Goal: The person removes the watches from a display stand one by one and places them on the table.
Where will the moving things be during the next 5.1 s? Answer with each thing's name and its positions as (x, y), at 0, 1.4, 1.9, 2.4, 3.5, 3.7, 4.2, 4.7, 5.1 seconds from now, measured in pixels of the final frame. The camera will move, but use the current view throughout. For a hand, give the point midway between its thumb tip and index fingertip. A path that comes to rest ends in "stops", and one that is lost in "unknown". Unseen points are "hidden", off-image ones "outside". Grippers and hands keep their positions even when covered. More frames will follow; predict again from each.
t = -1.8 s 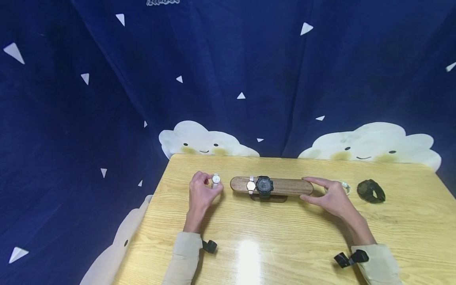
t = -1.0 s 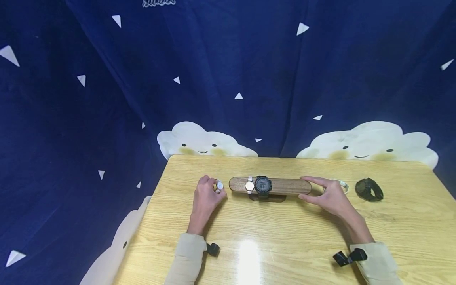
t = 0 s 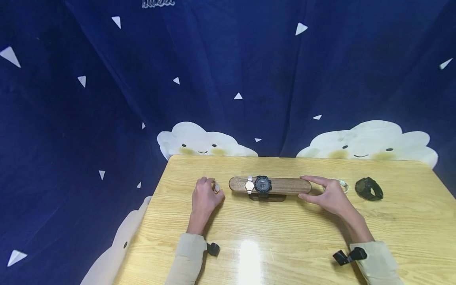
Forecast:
rose-gold watch with white face: (249, 185) (249, 185) (249, 185) (249, 186) (248, 186) (247, 186) (244, 187) (239, 186) (235, 187)
left hand: (218, 187) (241, 180) (247, 183) (253, 186) (251, 186) (250, 186) (247, 187) (242, 188) (238, 188)

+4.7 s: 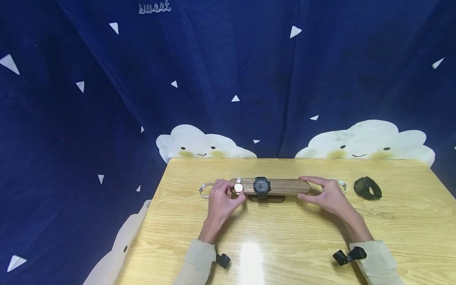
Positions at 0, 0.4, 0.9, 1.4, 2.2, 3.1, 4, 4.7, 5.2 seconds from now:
rose-gold watch with white face: (239, 188) (234, 188) (230, 188) (225, 186) (203, 182) (194, 185) (192, 190) stops
left hand: (241, 189) (237, 190) (233, 189) (228, 188) (206, 183) (196, 186) (194, 190) stops

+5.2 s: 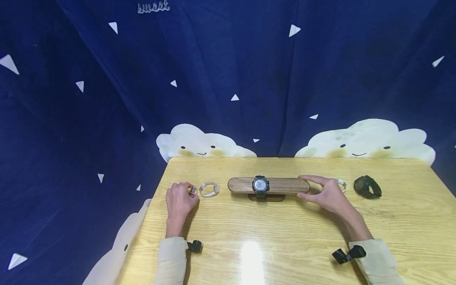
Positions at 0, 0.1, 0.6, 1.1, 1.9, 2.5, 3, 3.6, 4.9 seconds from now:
black digital sports watch: (261, 185) (261, 185) (261, 185) (261, 185) (261, 185) (260, 185) (260, 185) (260, 186) (249, 185)
left hand: (195, 191) (196, 190) (203, 180) (221, 179) (247, 186) (261, 187) (263, 186) (262, 187) (253, 187)

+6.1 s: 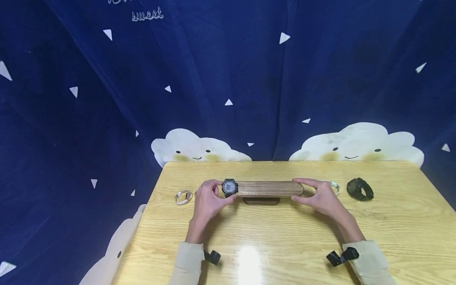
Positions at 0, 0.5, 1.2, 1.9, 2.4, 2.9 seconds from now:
black digital sports watch: (229, 187) (221, 186) (215, 182) (214, 180) (217, 176) (221, 176)
left hand: (232, 190) (223, 188) (217, 184) (216, 182) (219, 177) (223, 176)

